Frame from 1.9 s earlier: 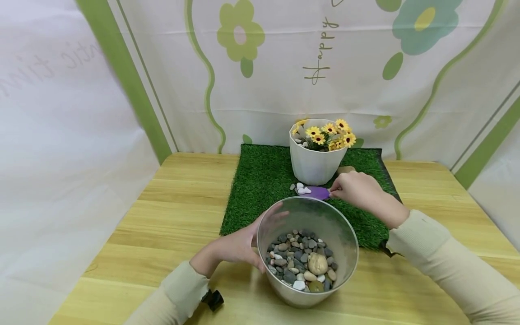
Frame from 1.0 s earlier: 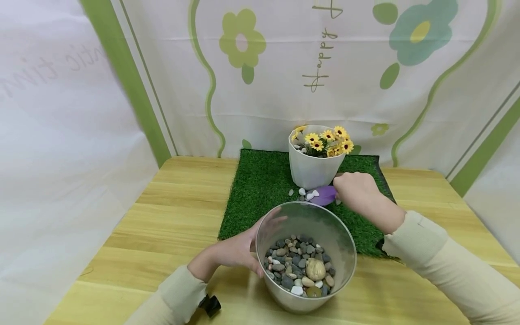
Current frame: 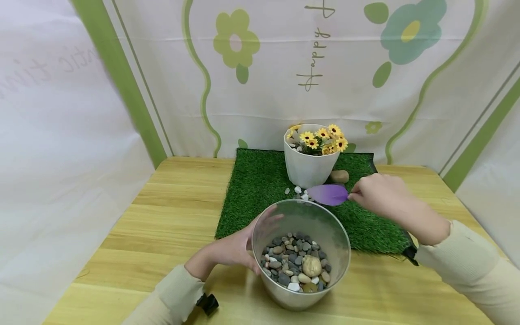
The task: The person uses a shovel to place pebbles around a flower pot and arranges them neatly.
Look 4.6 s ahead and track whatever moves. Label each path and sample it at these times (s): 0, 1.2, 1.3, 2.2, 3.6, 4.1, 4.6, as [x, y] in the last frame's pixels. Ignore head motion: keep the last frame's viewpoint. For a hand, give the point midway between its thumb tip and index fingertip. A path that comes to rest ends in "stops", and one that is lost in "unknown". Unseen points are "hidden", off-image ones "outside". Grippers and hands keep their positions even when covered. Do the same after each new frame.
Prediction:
purple garden shovel: [334, 195] [317, 233] [317, 235] [305, 235] [295, 239] [302, 242] [292, 247]
right hand: [352, 199] [346, 237] [349, 239] [331, 237] [325, 234] [331, 239] [321, 246]

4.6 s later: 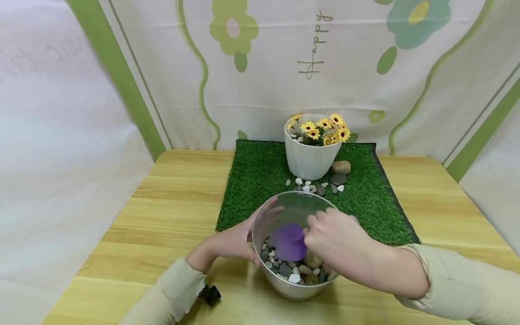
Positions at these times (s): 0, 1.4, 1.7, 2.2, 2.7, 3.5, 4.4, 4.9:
purple garden shovel: [293, 241] [298, 237] [298, 243] [301, 242] [304, 235] [325, 219] [353, 190] [356, 187]
pair of small cream and pink pebbles: hidden [266, 236] [267, 244] [268, 241] [271, 233] [290, 214] [322, 181] [329, 180]
right hand: [323, 240] [321, 234] [322, 241] [327, 240] [333, 233] [356, 221] [382, 195] [378, 193]

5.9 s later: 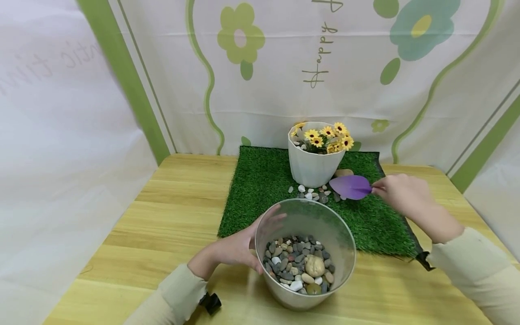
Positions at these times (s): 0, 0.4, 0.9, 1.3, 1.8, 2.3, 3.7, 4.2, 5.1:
purple garden shovel: [356, 188] [356, 193] [350, 193] [324, 203] [313, 226] [315, 228] [304, 258] [297, 248] [300, 242]
large oval beige stone: [314, 265] [314, 265] [314, 265] [314, 265] [314, 265] [314, 265] [288, 272] [274, 261] [274, 248]
right hand: [374, 192] [377, 199] [375, 196] [352, 210] [346, 231] [349, 212] [324, 244] [313, 236] [325, 231]

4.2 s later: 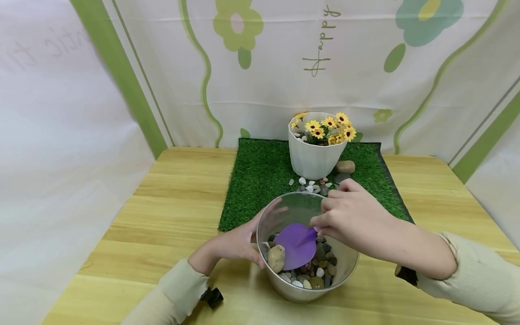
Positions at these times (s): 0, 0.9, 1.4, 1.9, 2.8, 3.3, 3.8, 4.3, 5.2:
purple garden shovel: [299, 244] [303, 238] [308, 237] [319, 221] [333, 201] [346, 176] [329, 179] [311, 182] [306, 183]
large oval beige stone: [276, 258] [276, 246] [283, 238] [296, 224] [305, 201] [321, 172] [306, 175] [292, 177] [287, 176]
right hand: [315, 232] [328, 227] [335, 228] [343, 214] [360, 199] [377, 176] [348, 182] [325, 183] [321, 184]

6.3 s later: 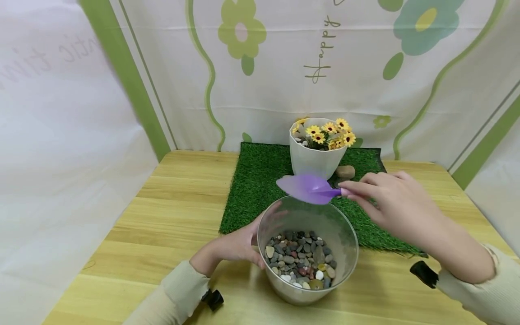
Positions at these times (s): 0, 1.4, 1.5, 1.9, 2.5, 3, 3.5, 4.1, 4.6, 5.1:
purple garden shovel: [314, 190] [306, 241] [308, 242] [310, 239] [305, 235] [303, 241] [301, 243] [300, 240] [304, 240] [306, 240]
right hand: [342, 191] [339, 240] [340, 241] [337, 232] [331, 223] [327, 233] [319, 234] [315, 233] [329, 234] [332, 235]

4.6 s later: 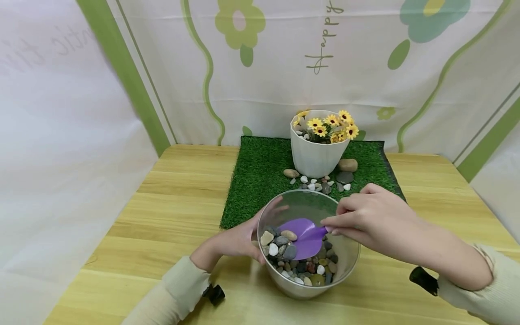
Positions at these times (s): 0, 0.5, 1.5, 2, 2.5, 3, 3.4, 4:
purple garden shovel: [305, 237] [307, 238] [309, 236] [315, 231] [328, 210] [352, 183] [361, 182] [366, 186]
scoopful of mixed gray, white and tan pebbles: [278, 243] [279, 241] [280, 238] [289, 231] [300, 208] [327, 178] [339, 175] [346, 181]
right hand: [331, 231] [334, 233] [338, 234] [347, 231] [361, 212] [381, 186] [389, 186] [387, 190]

